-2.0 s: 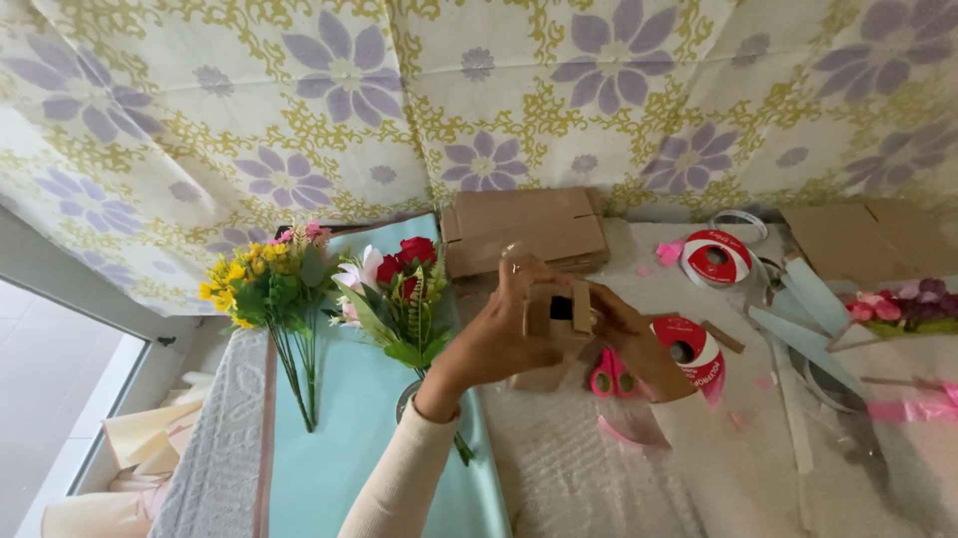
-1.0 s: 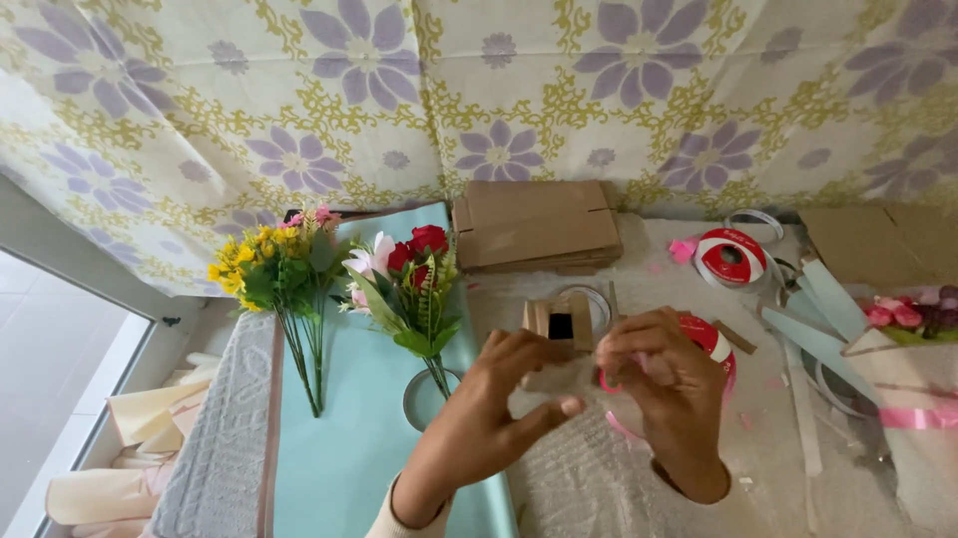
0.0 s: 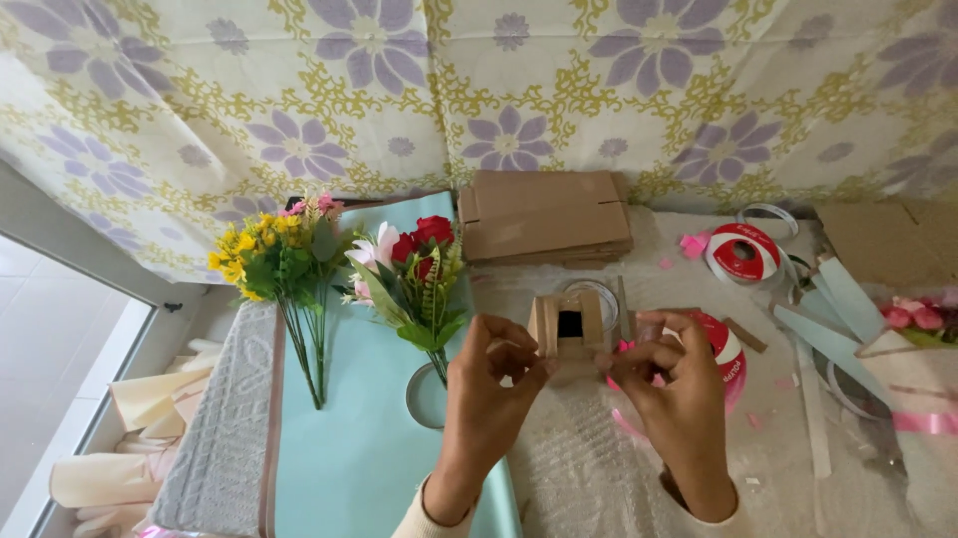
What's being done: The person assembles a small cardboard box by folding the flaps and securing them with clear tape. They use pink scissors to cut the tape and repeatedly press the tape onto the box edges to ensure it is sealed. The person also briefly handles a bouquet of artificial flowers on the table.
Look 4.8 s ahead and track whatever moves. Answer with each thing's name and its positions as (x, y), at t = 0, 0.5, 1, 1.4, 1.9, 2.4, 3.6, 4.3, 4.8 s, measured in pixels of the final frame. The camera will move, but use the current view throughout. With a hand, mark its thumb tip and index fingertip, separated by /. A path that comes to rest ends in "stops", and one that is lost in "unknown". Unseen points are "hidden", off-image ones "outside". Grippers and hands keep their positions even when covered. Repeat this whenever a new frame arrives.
left hand: (555, 362)/(522, 350) (543, 359)/(524, 352) (547, 364)/(527, 346) (564, 347)/(542, 293) (564, 364)/(571, 334) (579, 377)/(577, 364) (564, 365)/(554, 344) (567, 366)/(568, 334) (568, 376)/(567, 339)
right hand: (601, 358)/(636, 325) (604, 355)/(630, 334) (597, 360)/(623, 339) (594, 354)/(617, 329) (602, 365)/(624, 316) (610, 361)/(614, 347) (582, 350)/(582, 334) (577, 363)/(580, 336) (572, 373)/(582, 341)

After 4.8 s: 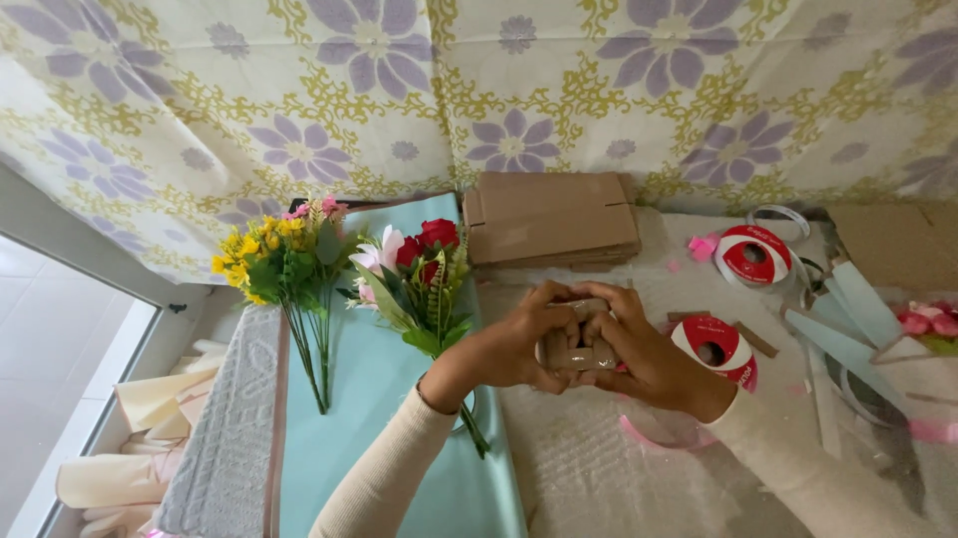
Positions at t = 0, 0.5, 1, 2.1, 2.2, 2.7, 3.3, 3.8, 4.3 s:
left hand: (574, 385)/(572, 347) (574, 380)/(571, 348) (568, 369)/(569, 351) (570, 335)/(580, 280) (566, 315)/(570, 275) (559, 295)/(565, 296) (545, 290)/(557, 288) (546, 289)/(554, 293) (545, 289)/(547, 302)
right hand: (578, 381)/(588, 349) (599, 390)/(581, 346) (599, 383)/(582, 350) (589, 355)/(589, 289) (585, 349)/(575, 295) (582, 338)/(575, 304) (571, 296)/(560, 287) (559, 296)/(569, 294) (575, 303)/(582, 288)

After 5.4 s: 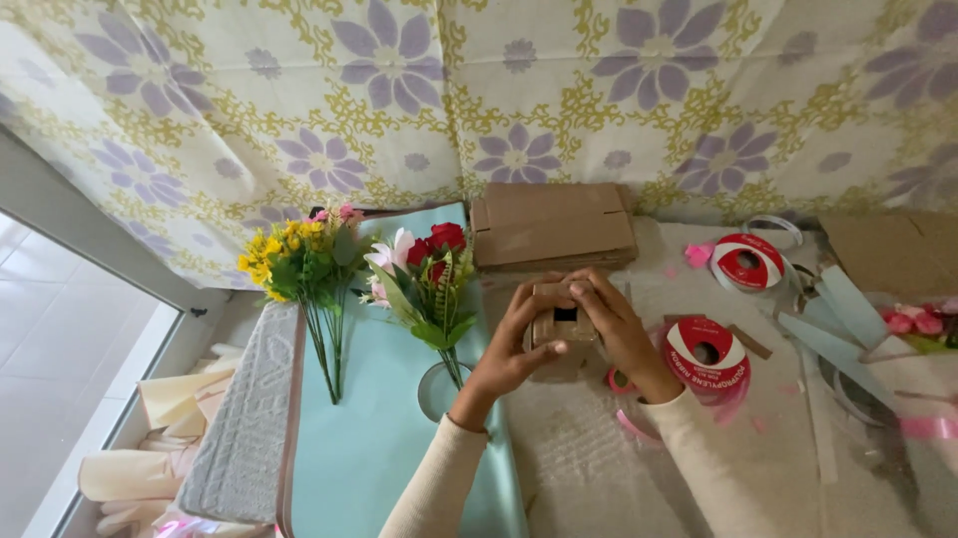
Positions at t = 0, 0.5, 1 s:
left hand: (567, 342)/(576, 297) (578, 349)/(550, 273) (577, 349)/(560, 282)
right hand: (578, 285)/(560, 274) (563, 341)/(565, 275) (583, 346)/(568, 286)

